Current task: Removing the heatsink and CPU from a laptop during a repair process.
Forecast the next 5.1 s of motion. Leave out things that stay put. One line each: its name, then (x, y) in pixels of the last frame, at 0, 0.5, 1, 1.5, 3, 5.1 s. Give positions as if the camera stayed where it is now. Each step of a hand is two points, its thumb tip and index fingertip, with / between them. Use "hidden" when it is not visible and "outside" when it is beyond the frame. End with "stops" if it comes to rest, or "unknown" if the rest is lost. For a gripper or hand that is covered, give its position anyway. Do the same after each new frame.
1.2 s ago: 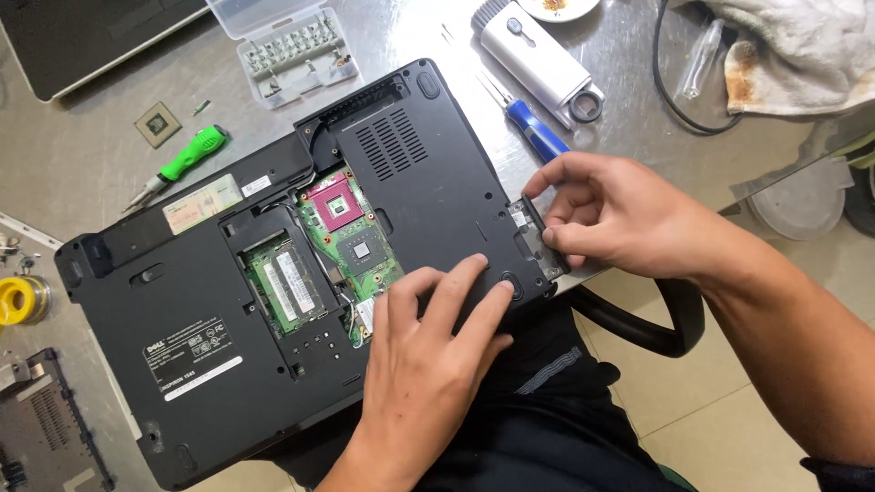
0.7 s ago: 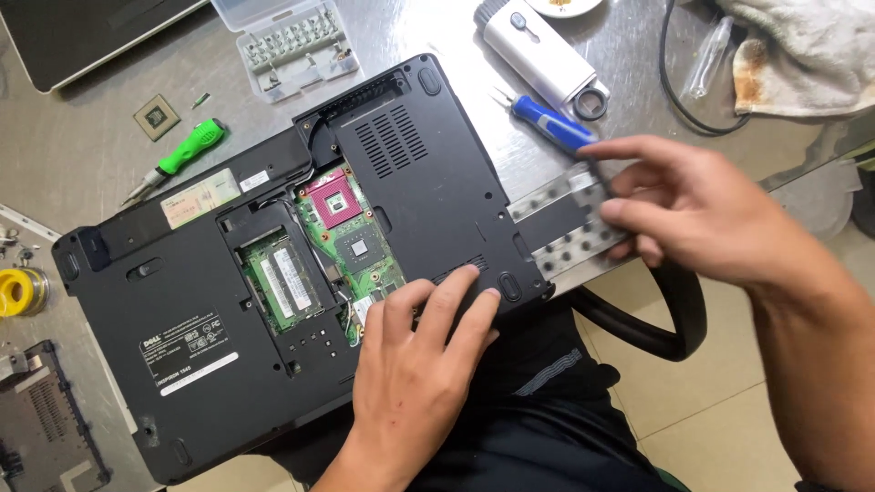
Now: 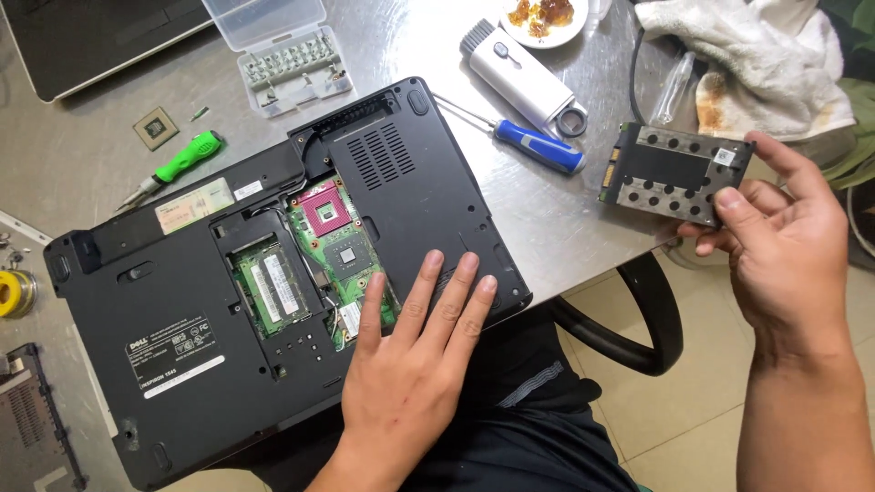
black Dell laptop: (290, 284) (290, 284) (290, 284) (298, 300) (347, 361) (301, 356)
drive in perforated metal caddy: (675, 175) (620, 174) (541, 247) stops
left hand: (462, 330)/(493, 280) (407, 479)/(414, 453) outside outside/(161, 491) outside/(248, 489) outside
right hand: (722, 194)/(752, 140) (676, 184)/(707, 148) (594, 211)/(612, 229) (448, 305)/(448, 226) (499, 365)/(514, 304) unknown

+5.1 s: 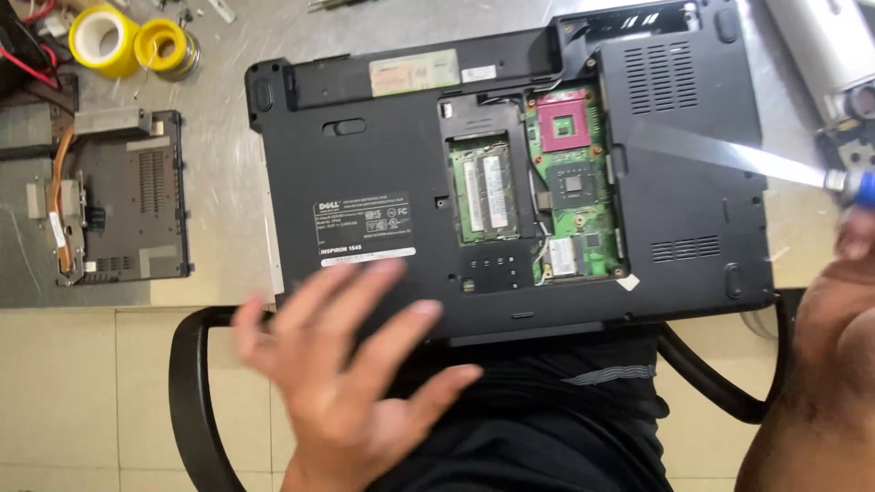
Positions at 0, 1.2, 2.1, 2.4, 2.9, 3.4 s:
blue-handled screwdriver: hidden (751, 332) (765, 363) (760, 379) (743, 383) (700, 415)
left hand: (477, 369)/(431, 307) (546, 330)/(534, 272) (550, 331)/(525, 266) (552, 332)/(522, 262) (550, 335)/(522, 263) (556, 336)/(531, 263)

